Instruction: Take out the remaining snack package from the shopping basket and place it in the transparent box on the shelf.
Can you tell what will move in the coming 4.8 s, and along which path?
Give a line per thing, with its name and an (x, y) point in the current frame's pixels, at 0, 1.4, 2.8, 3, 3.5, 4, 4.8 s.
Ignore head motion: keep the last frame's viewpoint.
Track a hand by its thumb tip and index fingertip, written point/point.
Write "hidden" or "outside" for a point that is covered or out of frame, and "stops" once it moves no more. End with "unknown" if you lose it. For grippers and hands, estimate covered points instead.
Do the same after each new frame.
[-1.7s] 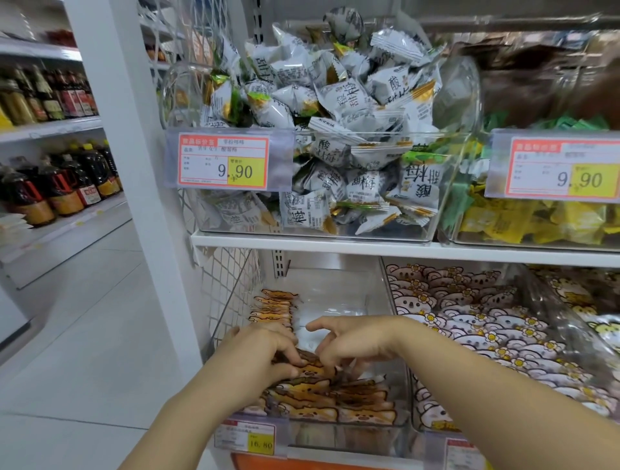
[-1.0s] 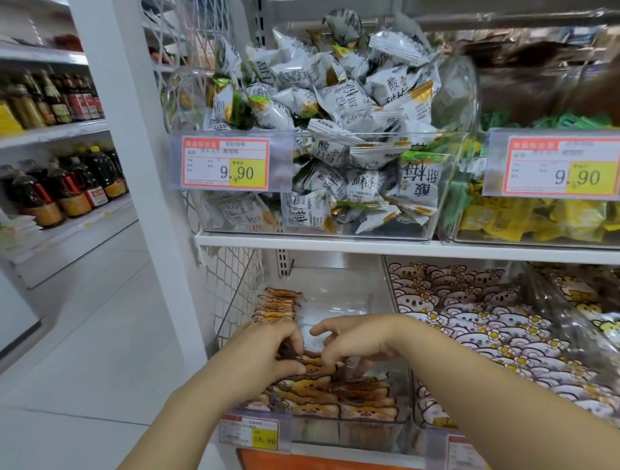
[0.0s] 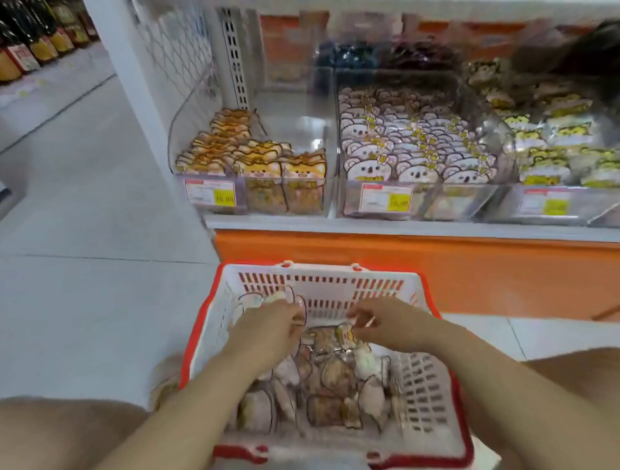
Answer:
koala candy pouch: (366, 362) (341, 324) (443, 315) (438, 318) (448, 142) (393, 144) (369, 171)
koala candy pouch: hidden (289, 359) (355, 280) (358, 283) (343, 221) (358, 233) (340, 233)
left hand: (300, 326)/(303, 318) (298, 345)/(295, 332) (391, 308)/(367, 259) (384, 286)/(371, 250) (349, 234)/(354, 217) (358, 243)/(346, 237) (344, 238)/(350, 227)
right hand: (352, 332)/(345, 318) (373, 327)/(381, 325) (427, 290)/(429, 253) (421, 296)/(457, 274) (437, 131)/(442, 116) (382, 143)/(395, 134) (356, 169)/(353, 153)

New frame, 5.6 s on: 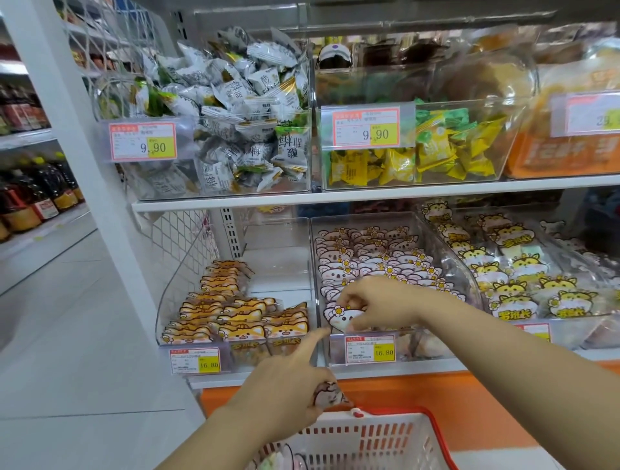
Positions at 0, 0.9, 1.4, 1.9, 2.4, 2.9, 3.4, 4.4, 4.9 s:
koala candy pouch: (327, 395) (341, 365) (399, 349) (449, 285) (429, 301) (394, 322) (389, 323) (392, 330) (398, 328)
left hand: (326, 402)/(334, 383) (361, 376)/(338, 362) (415, 342)/(394, 340) (384, 318)/(396, 327) (375, 321)/(373, 328) (374, 323)/(362, 310) (376, 329)/(373, 312) (380, 326)/(371, 307) (382, 324)/(376, 310)
right hand: (347, 326)/(344, 313) (367, 291)/(361, 285) (405, 338)/(418, 330) (456, 287)/(453, 269) (437, 302)/(433, 293) (401, 320)/(390, 300) (402, 324)/(410, 322) (399, 323)/(387, 312) (405, 325)/(387, 312)

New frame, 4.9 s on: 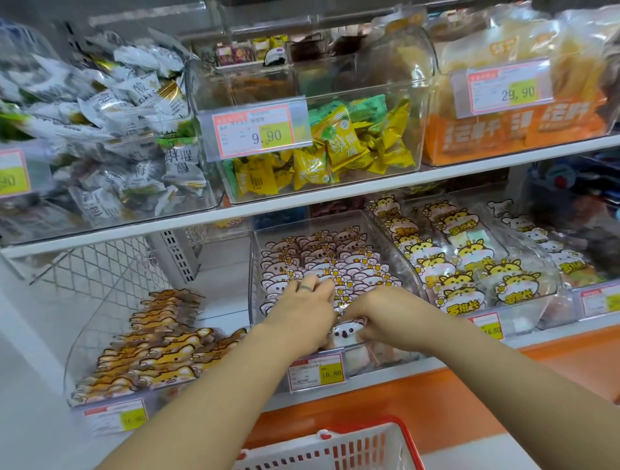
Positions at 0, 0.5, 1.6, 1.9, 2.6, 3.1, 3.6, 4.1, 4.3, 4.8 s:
koala candy pouch: hidden hidden hidden hidden hidden hidden outside outside (350, 462) (404, 300)
left hand: (332, 337)/(327, 321) (347, 326)/(348, 322) (344, 329)/(341, 324) (339, 326)/(340, 325) (301, 411)/(325, 391) outside outside outside outside/(330, 459) (321, 334)/(322, 320)
right hand: (355, 335)/(337, 323) (388, 344)/(379, 337) (366, 365)/(386, 343) (376, 362)/(387, 345) (396, 336)/(378, 327) outside outside outside (387, 409)/(360, 399) (416, 294)/(422, 291)

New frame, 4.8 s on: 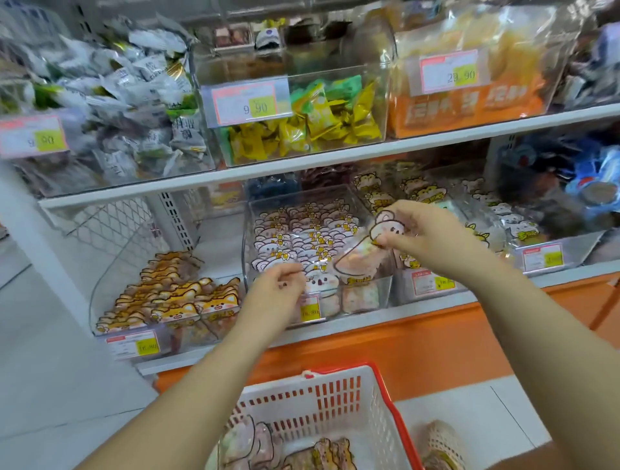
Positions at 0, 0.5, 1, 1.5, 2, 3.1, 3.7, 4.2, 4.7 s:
koala candy pouch: (370, 249) (359, 248) (361, 282) (361, 288) (371, 280) stops
fox candy pouch: outside outside outside outside outside outside outside (254, 462) (202, 406)
fox candy pouch: outside outside outside outside outside outside outside (311, 458) (258, 357)
left hand: (301, 275)/(304, 266) (339, 254)/(341, 245) (349, 260)/(349, 257) (347, 267)/(347, 264) (306, 316)/(317, 310) outside outside (268, 454)/(271, 403) (209, 417)/(227, 401)
right hand: (376, 239)/(381, 236) (350, 229)/(345, 213) (356, 271)/(354, 262) (374, 262)/(371, 267) (343, 314)/(335, 310) outside outside/(320, 455) (299, 424)/(292, 429) (259, 326)/(254, 331)

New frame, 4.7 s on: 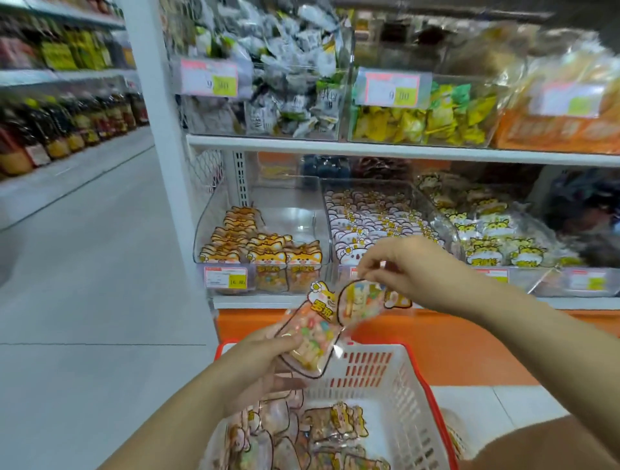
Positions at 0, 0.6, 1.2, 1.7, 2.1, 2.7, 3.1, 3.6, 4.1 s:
fox candy pouch: (312, 331) (307, 330) (268, 251) (277, 186) (246, 197) (244, 205) (247, 204) (247, 203) (243, 200)
fox candy pouch: (370, 300) (314, 323) (277, 245) (281, 185) (247, 194) (245, 201) (248, 199) (248, 198) (244, 195)
left hand: (304, 345)/(315, 337) (317, 335)/(317, 317) (264, 267)/(251, 238) (239, 233)/(249, 221) (232, 232)/(245, 229) stops
right hand: (362, 278)/(358, 282) (289, 301)/(276, 276) (283, 265)/(283, 242) (297, 194)/(284, 178) (253, 204)/(253, 203) (255, 199)/(252, 207) (270, 225)/(259, 204) (262, 225)/(258, 210) (264, 217)/(263, 191)

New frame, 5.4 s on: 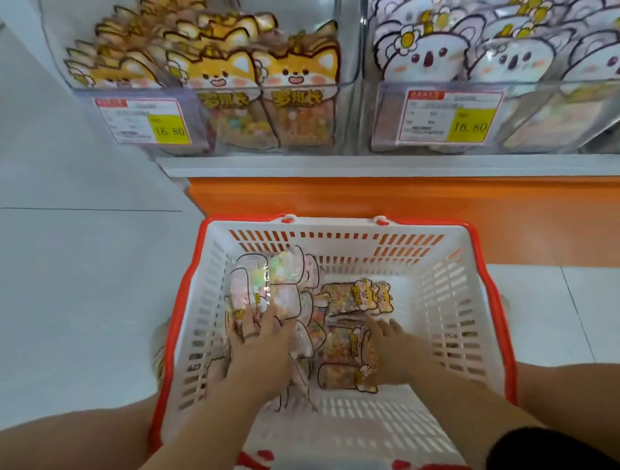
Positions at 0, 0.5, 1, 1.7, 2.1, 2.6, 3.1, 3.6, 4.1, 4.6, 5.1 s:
fox candy pouch: (341, 345) (341, 345) (362, 328) (314, 230) (324, 230) (277, 181) (246, 184) outside (292, 59) (273, 70) (269, 67)
fox candy pouch: (347, 377) (344, 379) (449, 359) (401, 178) (318, 224) (213, 171) (146, 157) outside (263, 15) (248, 33) (241, 27)
left hand: (292, 352)/(294, 315) (284, 354)/(293, 321) (354, 354)/(348, 328) (318, 262)/(318, 236) (343, 268)/(348, 222) (244, 220)/(230, 125) (192, 197)/(187, 137) (175, 74)/outside (231, 174)/(217, 84) (232, 169)/(212, 74) (236, 172)/(215, 74)
right hand: (362, 381)/(370, 317) (369, 369)/(354, 342) (384, 328)/(372, 309) (417, 220)/(465, 153) (324, 275)/(380, 241) (247, 201)/(225, 139) (166, 200)/(105, 109) outside (299, 51)/(276, 44) (245, 56)/(244, 44) (244, 50)/(244, 41)

